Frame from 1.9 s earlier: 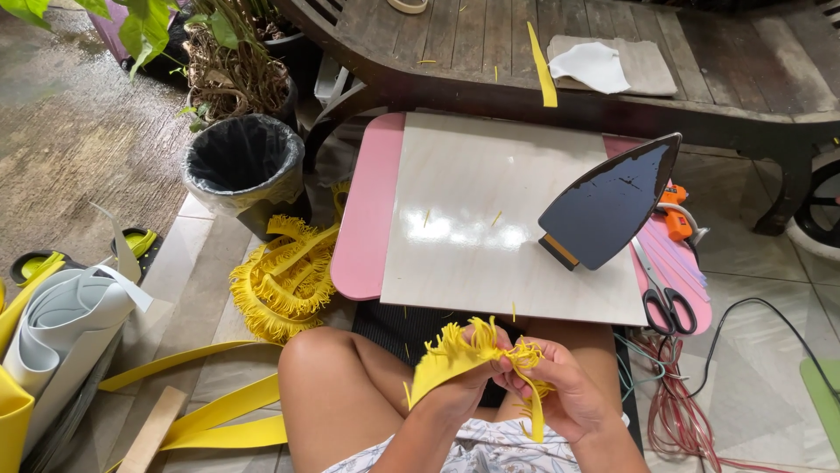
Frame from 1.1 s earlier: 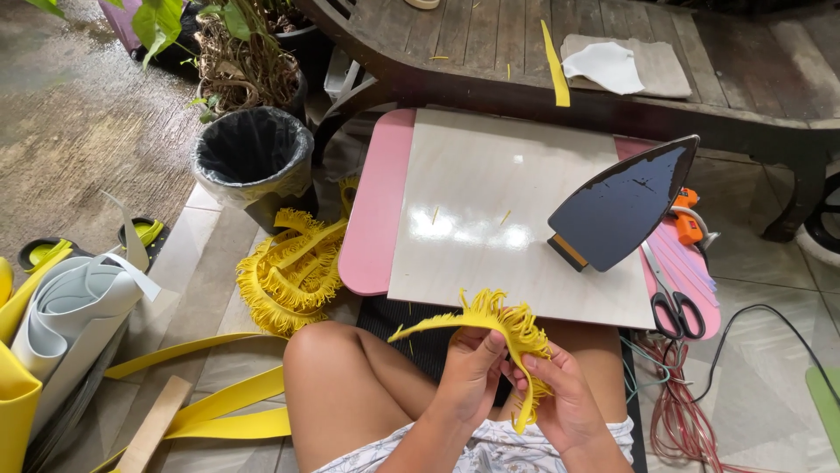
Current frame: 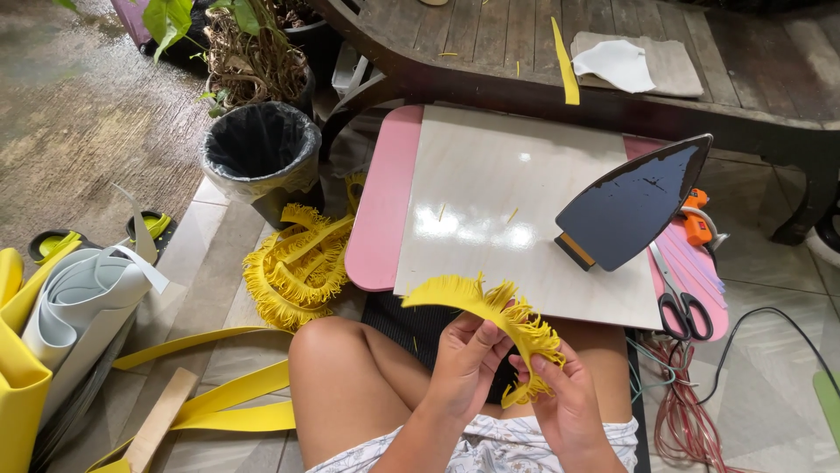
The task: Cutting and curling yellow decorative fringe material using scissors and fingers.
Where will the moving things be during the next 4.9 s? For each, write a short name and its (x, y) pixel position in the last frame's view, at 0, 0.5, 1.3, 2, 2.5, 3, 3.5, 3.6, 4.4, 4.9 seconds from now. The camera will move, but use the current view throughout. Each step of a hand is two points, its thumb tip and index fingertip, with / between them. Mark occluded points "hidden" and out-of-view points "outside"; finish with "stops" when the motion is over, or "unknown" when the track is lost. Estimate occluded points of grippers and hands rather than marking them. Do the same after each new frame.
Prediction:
yellow fringed foam strip: (505, 319) (495, 336) (492, 339) (514, 336) (477, 351) (475, 372) (512, 363) (515, 351) (604, 272) (602, 278)
left hand: (493, 323)/(505, 305) (494, 333)/(501, 331) (477, 315)/(488, 324) (484, 309)/(489, 303) (452, 318)/(455, 306) (474, 335)/(481, 331) (502, 342)/(506, 352) (501, 333)/(499, 323) (571, 247)/(574, 254) (563, 241)/(567, 243)
right hand: (534, 358)/(531, 332) (508, 378)/(508, 369) (509, 377)/(507, 364) (571, 365)/(548, 360) (577, 365)/(548, 384) (527, 396)/(515, 386) (527, 394)/(521, 398) (554, 387)/(540, 392) (668, 301)/(677, 291) (675, 306)/(676, 291)

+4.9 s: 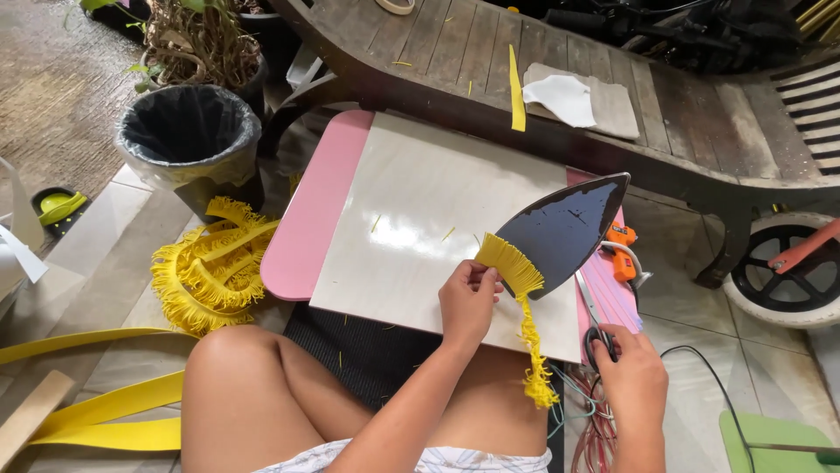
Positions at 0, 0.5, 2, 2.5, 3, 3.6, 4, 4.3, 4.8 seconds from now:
black-handled scissors: (596, 327) (646, 339) (564, 323) (568, 325) (562, 322) (556, 328) (555, 317) stops
left hand: (492, 270)/(496, 273) (499, 273)/(498, 279) (482, 247)/(482, 253) (483, 252)/(486, 255) (483, 252)/(486, 255) (484, 262)/(484, 266) stops
right hand: (598, 345)/(600, 330) (641, 374)/(650, 362) (590, 341)/(585, 333) (592, 341)/(587, 334) (583, 339)/(582, 332) (581, 344)/(578, 340) (578, 332)/(575, 328) (585, 335)/(587, 331) (583, 335)/(584, 329)

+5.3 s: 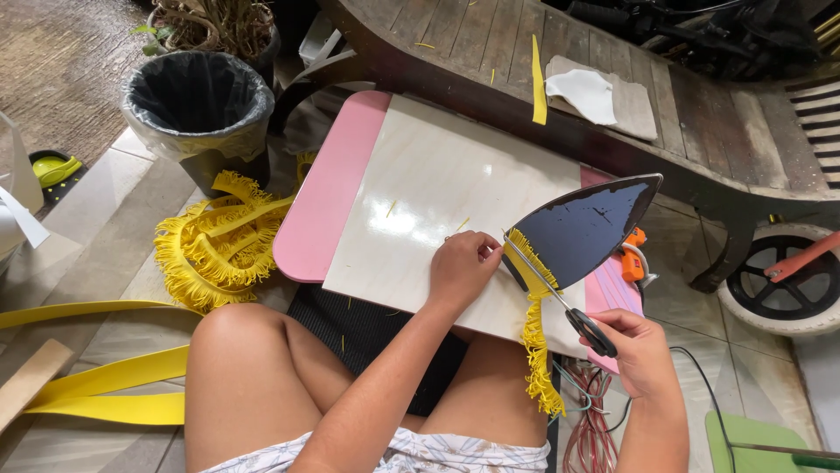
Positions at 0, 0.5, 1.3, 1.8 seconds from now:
left hand: (497, 250)/(496, 253) (498, 248)/(495, 254) (518, 265)/(522, 264) (523, 272)/(530, 262)

